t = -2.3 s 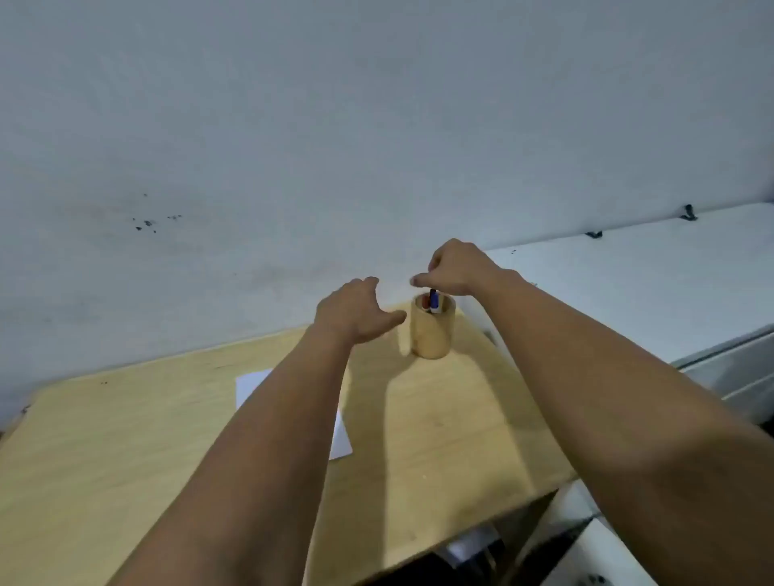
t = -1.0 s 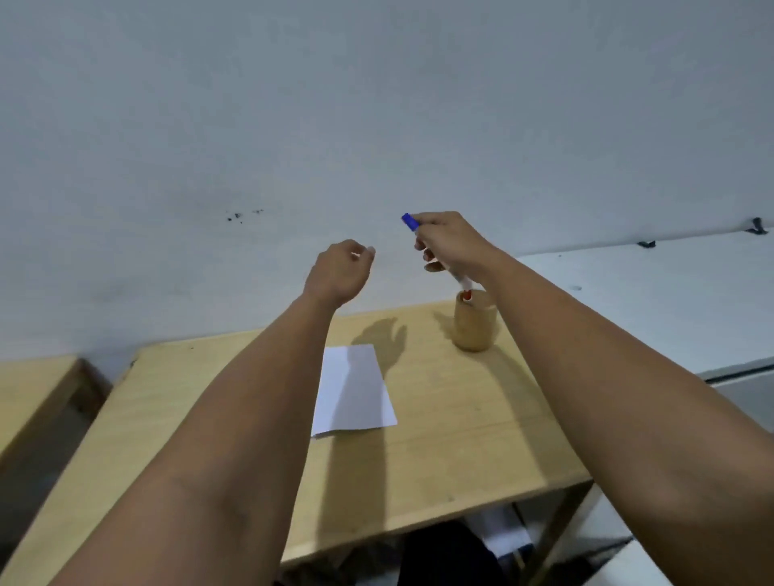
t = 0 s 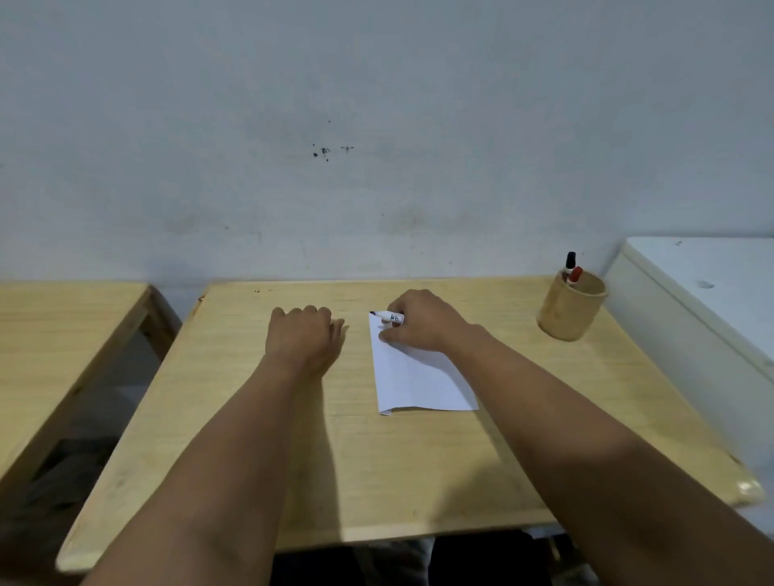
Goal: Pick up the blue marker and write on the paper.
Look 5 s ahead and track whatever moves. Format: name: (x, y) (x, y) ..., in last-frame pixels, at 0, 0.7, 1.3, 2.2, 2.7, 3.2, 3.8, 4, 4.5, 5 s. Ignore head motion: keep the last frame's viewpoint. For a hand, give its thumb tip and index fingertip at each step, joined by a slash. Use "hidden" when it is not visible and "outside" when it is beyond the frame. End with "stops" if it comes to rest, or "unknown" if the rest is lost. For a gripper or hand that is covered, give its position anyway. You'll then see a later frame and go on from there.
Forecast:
blue marker: (392, 318) (399, 333) (422, 281) (399, 316) (427, 288) (428, 269) (427, 285) (460, 283) (604, 217) (592, 265)
blue marker cap: hidden (330, 332) (330, 332) (330, 332) (330, 332) (326, 327) (395, 274) (427, 271) (608, 183) (600, 246)
left hand: (340, 324)/(321, 332) (386, 392)/(382, 368) (388, 394)/(385, 351) (387, 390)/(362, 343) (389, 392)/(365, 348) (330, 331)/(333, 331) (393, 264)/(396, 272) (427, 258)/(426, 270) (565, 205)/(554, 204) (598, 320)/(557, 279)
right hand: (386, 336)/(402, 337) (393, 340)/(414, 353) (400, 268)/(392, 283) (381, 311)/(383, 328) (398, 269)/(410, 287) (440, 287)/(445, 282) (442, 293)/(442, 287) (462, 288)/(466, 285) (599, 226)/(592, 220) (581, 271)/(584, 271)

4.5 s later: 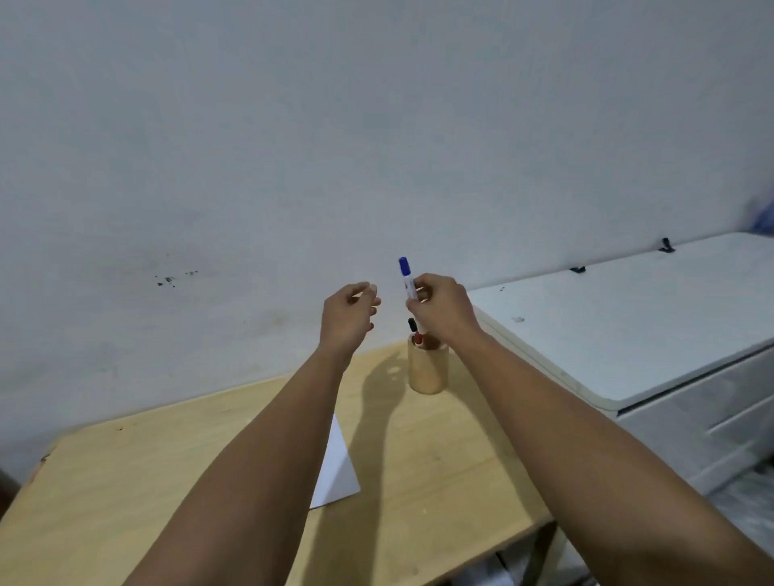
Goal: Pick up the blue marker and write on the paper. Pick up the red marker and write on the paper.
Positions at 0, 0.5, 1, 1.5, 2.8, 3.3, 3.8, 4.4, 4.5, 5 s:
blue marker: (411, 291) (428, 326) (433, 334) (439, 341) stops
red marker: (418, 342) (418, 342) (423, 335) (414, 280) (292, 358) (284, 379) (285, 410) (283, 408) (285, 409) (300, 357)
blue marker cap: (404, 266) (428, 310) (435, 321) (441, 333) stops
red marker cap: (417, 340) (417, 340) (422, 328) (396, 240) hidden (187, 445) (187, 445) (187, 445) (187, 445) (204, 418)
left hand: (374, 289)/(373, 288) (442, 372)/(412, 342) (439, 372)/(417, 347) (376, 321)/(367, 309) (210, 433)/(185, 437) (267, 484)/(259, 444) (263, 491)/(238, 447) (263, 491)/(238, 447) (262, 491)/(238, 448) (228, 445)/(211, 423)
right hand: (410, 298)/(405, 294) (421, 333)/(424, 332) (417, 336)/(418, 338) (397, 246)/(392, 247) (288, 348)/(273, 342) (257, 377)/(254, 385) (262, 415)/(271, 429) (261, 421)/(268, 432) (262, 418)/(270, 430) (299, 342)/(283, 351)

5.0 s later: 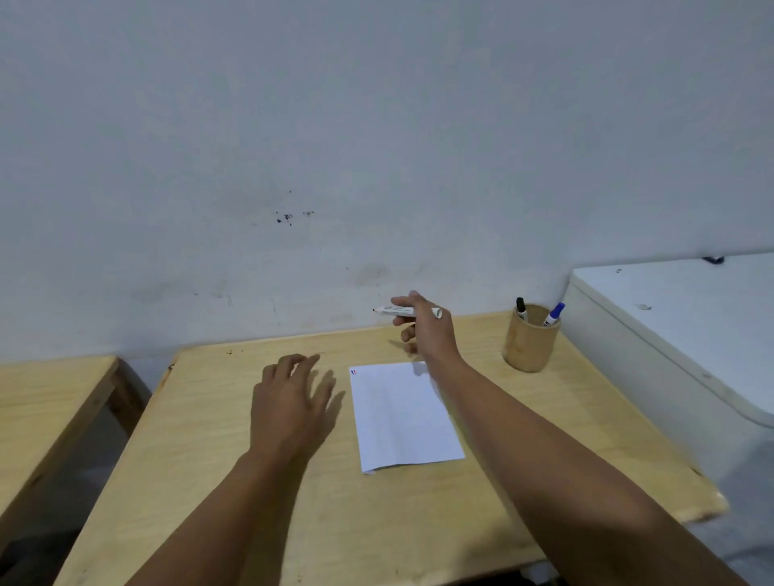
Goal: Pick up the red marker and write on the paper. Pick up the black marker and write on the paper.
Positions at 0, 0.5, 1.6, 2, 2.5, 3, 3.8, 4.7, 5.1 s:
red marker: (408, 312) (390, 331) (549, 247) (547, 293) (535, 303) (525, 314) stops
black marker: (521, 312) (521, 312) (521, 312) (521, 312) (530, 299) (543, 242) (381, 310) (402, 327) (392, 361)
red marker cap: (315, 356) (334, 333) (550, 215) (552, 271) (536, 289) (522, 306) stops
black marker cap: (520, 304) (520, 304) (520, 304) (520, 304) (531, 287) (523, 204) (292, 316) (310, 374) (310, 374)
left hand: (336, 385)/(319, 361) (331, 326)/(336, 326) (493, 278)/(480, 254) (542, 348)/(518, 315) (552, 350)/(521, 319) (491, 265)/(476, 265) (283, 293)/(287, 335) (366, 419)/(353, 383) (370, 435)/(343, 387)
right hand: (410, 296)/(393, 303) (403, 338)/(402, 331) (551, 256)/(551, 243) (542, 301)/(543, 291) (531, 299)/(543, 305) (529, 213)/(520, 221) (380, 317)/(370, 312) (382, 319)/(377, 325) (369, 358)/(374, 375)

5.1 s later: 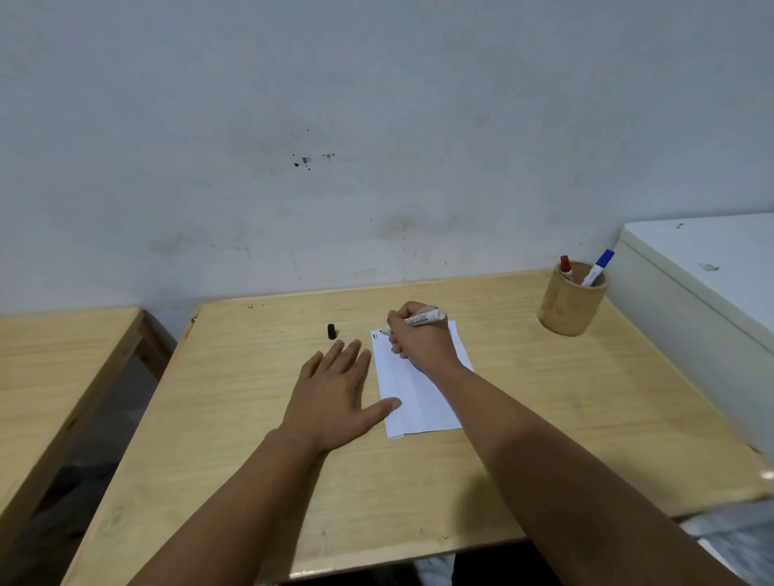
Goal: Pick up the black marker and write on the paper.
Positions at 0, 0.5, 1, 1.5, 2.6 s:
black marker: (417, 320) (410, 323) (429, 292) (460, 281) (475, 262)
black marker cap: (331, 331) (331, 331) (331, 331) (329, 323) (448, 244)
left hand: (394, 396)/(366, 346) (394, 397)/(364, 347) (391, 387)/(365, 351) (333, 326)/(336, 321) (442, 234)/(447, 241)
right hand: (393, 317)/(398, 335) (389, 323)/(394, 339) (394, 275)/(404, 292) (450, 267)/(444, 279) (482, 277)/(477, 264)

